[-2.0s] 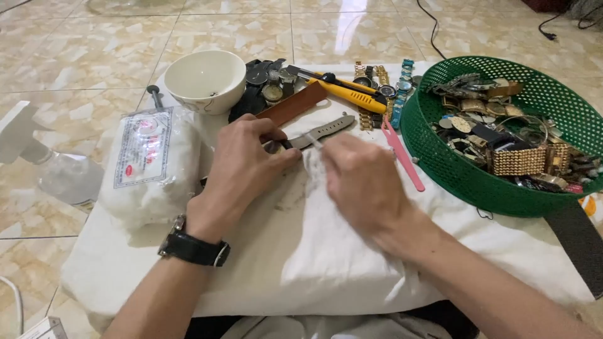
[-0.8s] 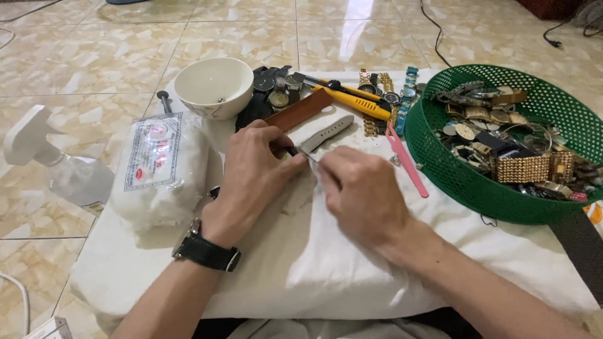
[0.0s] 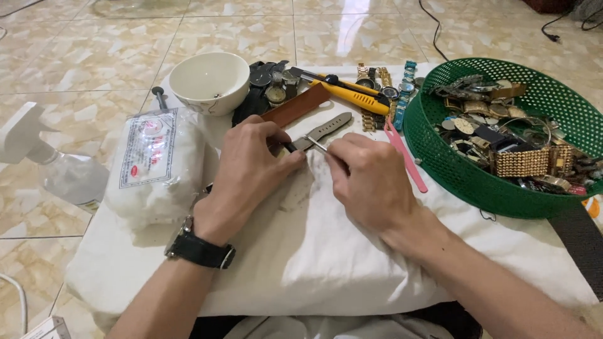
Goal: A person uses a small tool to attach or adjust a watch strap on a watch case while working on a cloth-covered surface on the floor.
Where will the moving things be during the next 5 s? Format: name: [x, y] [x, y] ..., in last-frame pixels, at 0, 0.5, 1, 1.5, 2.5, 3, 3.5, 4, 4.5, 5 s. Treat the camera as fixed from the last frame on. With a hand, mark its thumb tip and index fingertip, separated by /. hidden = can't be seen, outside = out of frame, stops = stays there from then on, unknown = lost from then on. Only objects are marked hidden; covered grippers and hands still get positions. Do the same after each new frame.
curved metal tweezers: [324, 149] [336, 172] [319, 165] [319, 165] [329, 155] [339, 152] [336, 151] [337, 147] [339, 148] [337, 152]
left hand: [305, 154]/[286, 144] [301, 164]/[285, 143] [302, 167]/[285, 141] [303, 166]/[287, 141] [302, 151]/[299, 148] [296, 142]/[300, 139] [295, 143]/[301, 138] [301, 142]/[309, 119] [301, 141]/[301, 134] [297, 145]/[304, 137]
right hand: [329, 150]/[328, 161] [335, 171]/[333, 177] [324, 166]/[321, 176] [327, 169]/[323, 178] [340, 165]/[333, 165] [345, 156]/[335, 152] [341, 155]/[332, 153] [344, 153]/[339, 150] [347, 156]/[340, 150] [343, 153]/[336, 151]

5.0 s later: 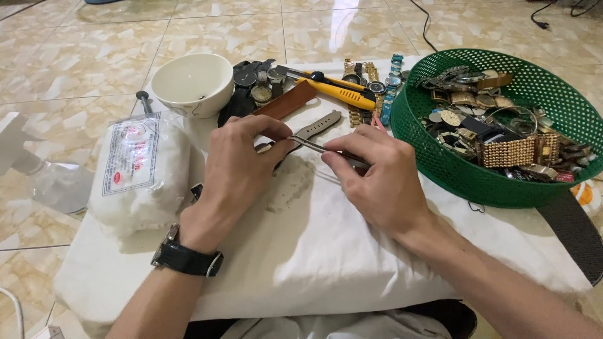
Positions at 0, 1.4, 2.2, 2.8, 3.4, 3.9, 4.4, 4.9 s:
curved metal tweezers: [324, 151] [314, 164] [334, 167] [320, 167] [325, 161] [327, 162] [326, 155] [333, 150]
left hand: [285, 145]/[292, 136] [291, 150]/[286, 141] [292, 153]/[287, 144] [284, 144]/[288, 142] [285, 146]/[299, 142] [283, 145]/[298, 148] [282, 145]/[290, 139] [283, 144]/[291, 138]
right hand: [330, 151]/[323, 150] [321, 167]/[319, 176] [325, 168]/[323, 178] [325, 166]/[321, 178] [328, 158]/[324, 165] [330, 160]/[329, 161] [330, 155]/[330, 161] [334, 151]/[335, 162]

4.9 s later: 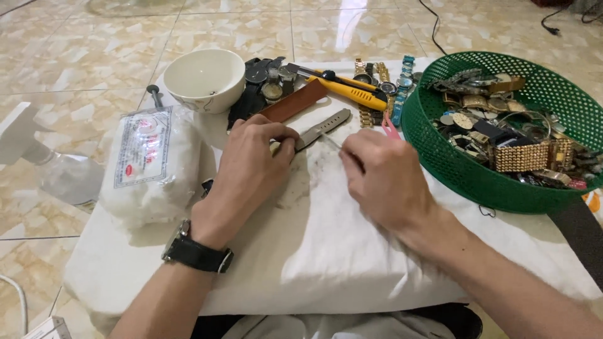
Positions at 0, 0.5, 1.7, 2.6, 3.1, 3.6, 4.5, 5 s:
curved metal tweezers: [340, 149] [330, 146] [341, 146] [341, 148] [336, 144] [339, 142] [330, 149] [352, 136]
left hand: [290, 141]/[298, 136] [290, 143]/[296, 141] [299, 150]/[290, 144] [304, 150]/[313, 139] [309, 143]/[307, 122] [298, 130]/[302, 134] [309, 135]/[303, 133] [320, 156]/[300, 123]
right hand: [342, 150]/[342, 160] [338, 150]/[338, 165] [341, 157]/[343, 164] [341, 153]/[342, 160] [344, 154]/[339, 154] [351, 150]/[346, 155] [344, 156]/[335, 150] [359, 145]/[355, 142]

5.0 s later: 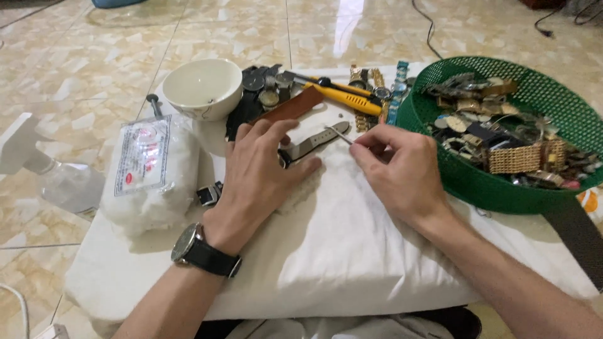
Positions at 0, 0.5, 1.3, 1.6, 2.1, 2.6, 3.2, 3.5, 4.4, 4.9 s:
curved metal tweezers: [349, 141] [362, 150] [352, 146] [349, 147] [344, 154] [343, 152] [353, 147] [360, 139] [360, 143] [351, 149]
left hand: [318, 161]/[298, 128] [302, 149]/[312, 141] [302, 148]/[314, 141] [302, 149]/[314, 141] [302, 151]/[312, 144] [303, 152]/[311, 145] [303, 151]/[312, 143] [303, 150]/[312, 142] [303, 151]/[311, 145] [304, 153]/[326, 135]
right hand: [355, 150]/[352, 147] [351, 146]/[350, 154] [354, 145]/[354, 156] [350, 151]/[349, 160] [343, 156]/[344, 163] [343, 155]/[345, 161] [355, 147]/[354, 156] [362, 140]/[364, 147] [363, 144]/[360, 153] [356, 154]/[356, 156]

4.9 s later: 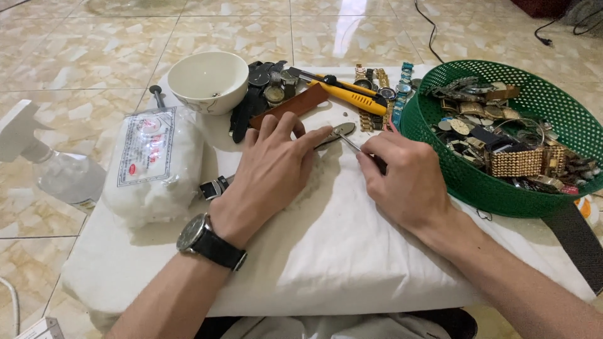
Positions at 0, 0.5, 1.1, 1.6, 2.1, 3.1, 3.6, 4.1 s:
curved metal tweezers: [355, 147] [358, 150] [361, 146] [351, 157] [346, 159] [370, 145] [361, 153] [347, 152]
left hand: [308, 149]/[330, 133] [307, 156]/[331, 138] [307, 152]/[325, 135] [312, 153]/[324, 134] [312, 153]/[314, 138] stops
right hand: [360, 152]/[360, 155] [362, 152]/[361, 155] [365, 149]/[362, 153] [355, 159]/[353, 163] [353, 159]/[351, 171] [373, 145]/[370, 155] [360, 151]/[358, 160] [348, 156]/[349, 164]

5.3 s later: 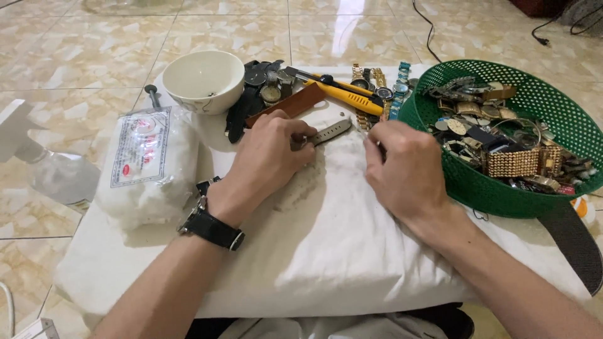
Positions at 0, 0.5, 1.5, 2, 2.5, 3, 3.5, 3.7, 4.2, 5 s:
black watch with grey-backed leather strap: [297, 143] [298, 142] [298, 142] [298, 143] [297, 144] [296, 144] [285, 115] [290, 111] [287, 111] [286, 136]
curved metal tweezers: [370, 139] [366, 136] [360, 145] [354, 146] [363, 141] [352, 158] [358, 136] [356, 138] [353, 139] [375, 149]
left hand: [312, 150]/[311, 137] [312, 149]/[311, 136] [314, 149]/[311, 136] [315, 150]/[306, 137] [313, 147]/[308, 136] [313, 148]/[311, 137] [300, 108]/[294, 98] [279, 63]/[300, 63] [266, 57]/[293, 31] [307, 38]/[340, 118]
right hand: [371, 135]/[367, 148] [367, 141]/[368, 147] [363, 146]/[364, 154] [355, 151]/[356, 157] [367, 142]/[367, 148] [347, 157]/[347, 166] [365, 143]/[363, 145] [363, 149]/[361, 147] [359, 153]/[357, 147] [364, 152]/[366, 148]

